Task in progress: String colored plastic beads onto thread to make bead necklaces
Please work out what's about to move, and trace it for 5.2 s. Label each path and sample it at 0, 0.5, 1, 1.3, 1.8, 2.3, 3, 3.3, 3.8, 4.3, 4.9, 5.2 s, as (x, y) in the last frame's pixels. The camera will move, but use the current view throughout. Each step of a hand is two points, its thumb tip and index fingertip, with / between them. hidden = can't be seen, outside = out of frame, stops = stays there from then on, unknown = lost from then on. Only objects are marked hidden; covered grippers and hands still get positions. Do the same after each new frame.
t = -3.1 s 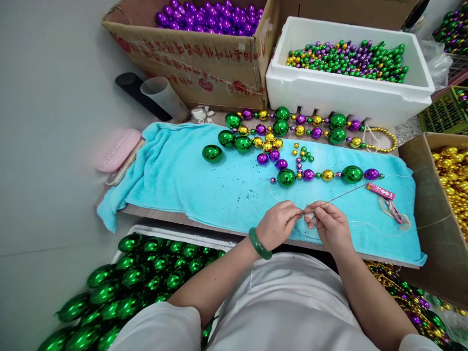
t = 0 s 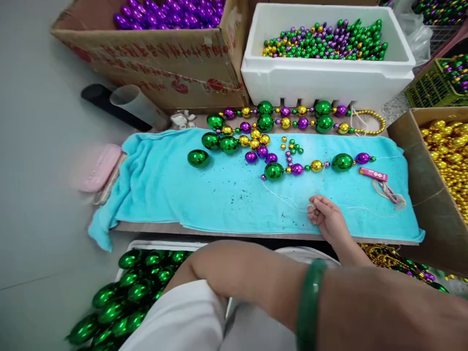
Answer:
long beading needle with thread: (322, 182) (318, 178) (320, 172) (324, 163) (321, 159) (309, 160) (290, 179) stops
medium gold bead: (265, 138) (265, 138) (265, 138) (265, 138) (265, 138) (265, 138) (265, 137) (266, 142) (272, 152) stops
right hand: (314, 199)/(312, 201) (311, 201)/(309, 202) (312, 199)/(310, 201) (314, 196)/(310, 194) (316, 191)/(314, 189) (312, 192)/(308, 191) (306, 201)/(301, 200) (306, 199)/(301, 200) (305, 200)/(301, 201) (304, 200)/(301, 201) (306, 197)/(301, 199) (306, 197)/(302, 198)

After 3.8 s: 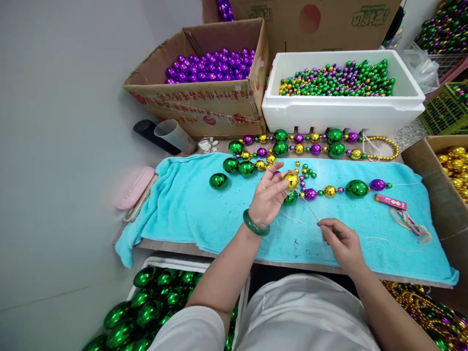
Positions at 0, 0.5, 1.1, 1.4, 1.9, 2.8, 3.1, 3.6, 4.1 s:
long beading needle with thread: (308, 204) (305, 205) (306, 203) (307, 203) (306, 204) (321, 189) (325, 188) (318, 193) (306, 192)
medium gold bead: (291, 181) (290, 181) (289, 179) (291, 181) (288, 182) (325, 204) (331, 206) (325, 206) (317, 210)
small green bead: hidden hidden hidden hidden hidden hidden hidden (299, 161) (289, 167)
left hand: (288, 182)/(284, 166) (285, 178)/(287, 169) (282, 176)/(287, 173) (287, 181)/(289, 172) (283, 181)/(290, 172) (304, 173)/(307, 170) (315, 176)/(316, 180) (296, 159)/(302, 156) (287, 168)/(292, 162)
right hand: (322, 228)/(317, 228) (321, 228)/(317, 228) (323, 225)/(318, 226) (323, 225)/(318, 225) (321, 225)/(317, 227) (331, 218)/(327, 218) (336, 221)/(332, 220) (333, 221)/(329, 221) (326, 222)/(322, 225)

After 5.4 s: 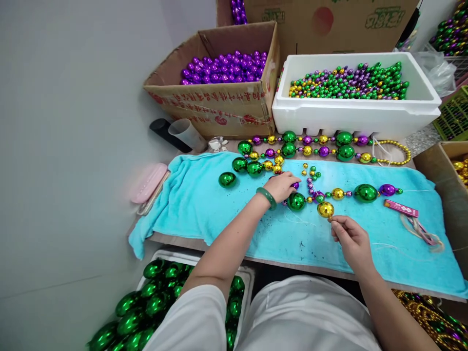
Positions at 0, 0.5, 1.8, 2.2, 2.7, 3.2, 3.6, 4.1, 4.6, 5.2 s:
long beading needle with thread: (317, 195) (310, 198) (315, 198) (316, 197) (317, 196) (319, 199) (325, 204) (322, 202) (322, 200) (332, 190)
medium gold bead: (325, 210) (320, 212) (324, 212) (325, 211) (326, 210) (327, 210) (330, 213) (328, 214) (329, 212) (338, 206)
small green bead: (320, 200) (313, 202) (318, 203) (319, 202) (320, 202) (323, 204) (327, 208) (325, 208) (326, 206) (335, 198)
medium purple bead: (295, 185) (289, 170) (305, 178) (306, 176) (308, 177) (314, 182) (324, 189) (318, 185) (318, 184) (330, 185)
left hand: (295, 189)/(302, 183) (283, 168)/(289, 168) (307, 183)/(303, 170) (309, 182)/(304, 170) (309, 183)/(307, 169) (317, 193)/(313, 174) (328, 204)/(325, 180) (324, 198)/(316, 177) (324, 195)/(316, 174) (312, 180)/(316, 173)
right hand: (333, 223)/(329, 223) (330, 225)/(326, 227) (330, 220)/(329, 225) (332, 220)/(331, 225) (333, 220)/(331, 224) (334, 219)/(330, 221) (335, 221)/(332, 221) (334, 222)/(331, 223) (335, 222)/(333, 223) (341, 218)/(339, 220)

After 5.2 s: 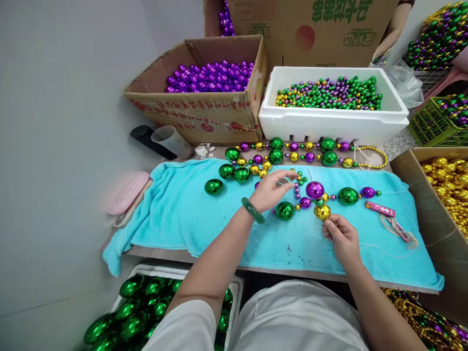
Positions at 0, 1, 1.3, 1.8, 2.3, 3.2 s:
long beading needle with thread: (317, 195) (301, 202) (300, 204) (299, 203) (302, 207) (320, 210)
medium gold bead: (322, 211) (311, 217) (310, 217) (309, 217) (311, 220) (294, 232)
small green bead: (320, 203) (305, 209) (303, 208) (302, 208) (304, 210) (302, 236)
medium purple bead: (314, 190) (296, 197) (295, 197) (293, 197) (296, 198) (310, 234)
small gold bead: hidden (280, 176) (278, 176) (276, 175) (288, 190) hidden
left hand: (296, 187)/(300, 179) (278, 176)/(283, 173) (276, 177)/(279, 174) (273, 175)/(277, 174) (286, 188)/(288, 185) (323, 203)/(325, 193)
right hand: (325, 222)/(324, 224) (319, 228)/(317, 230) (318, 227)/(317, 230) (317, 227)/(316, 230) (315, 228)/(318, 220) (315, 225)/(314, 224)

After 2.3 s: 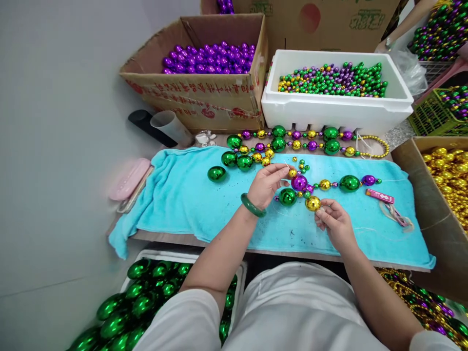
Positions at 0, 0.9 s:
long beading needle with thread: (305, 191) (324, 191)
medium gold bead: (313, 204) (298, 214)
small green bead: (306, 195) (305, 218)
medium purple bead: (299, 183) (313, 216)
left hand: (291, 171)/(292, 169) (330, 182)/(330, 173)

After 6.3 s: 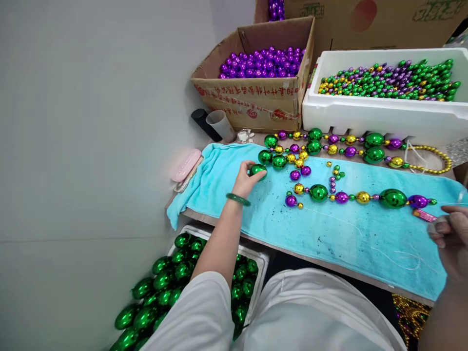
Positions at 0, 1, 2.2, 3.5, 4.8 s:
long beading needle with thread: (455, 207) (312, 209) (339, 212) (361, 196) (363, 184)
large green oval bead: (257, 172) (289, 177) (342, 215) (368, 209) (373, 206)
small light purple bead: (333, 178) (333, 178) (333, 178) (340, 165) (361, 188)
left hand: (264, 172)/(257, 163) (277, 167)/(295, 171) (339, 203)/(338, 202) (340, 164)/(347, 163) (342, 177)/(343, 169)
right hand: (430, 215)/(434, 209) (335, 237)/(329, 235) (351, 230)/(349, 233) (379, 224)/(376, 227) (381, 221)/(379, 223)

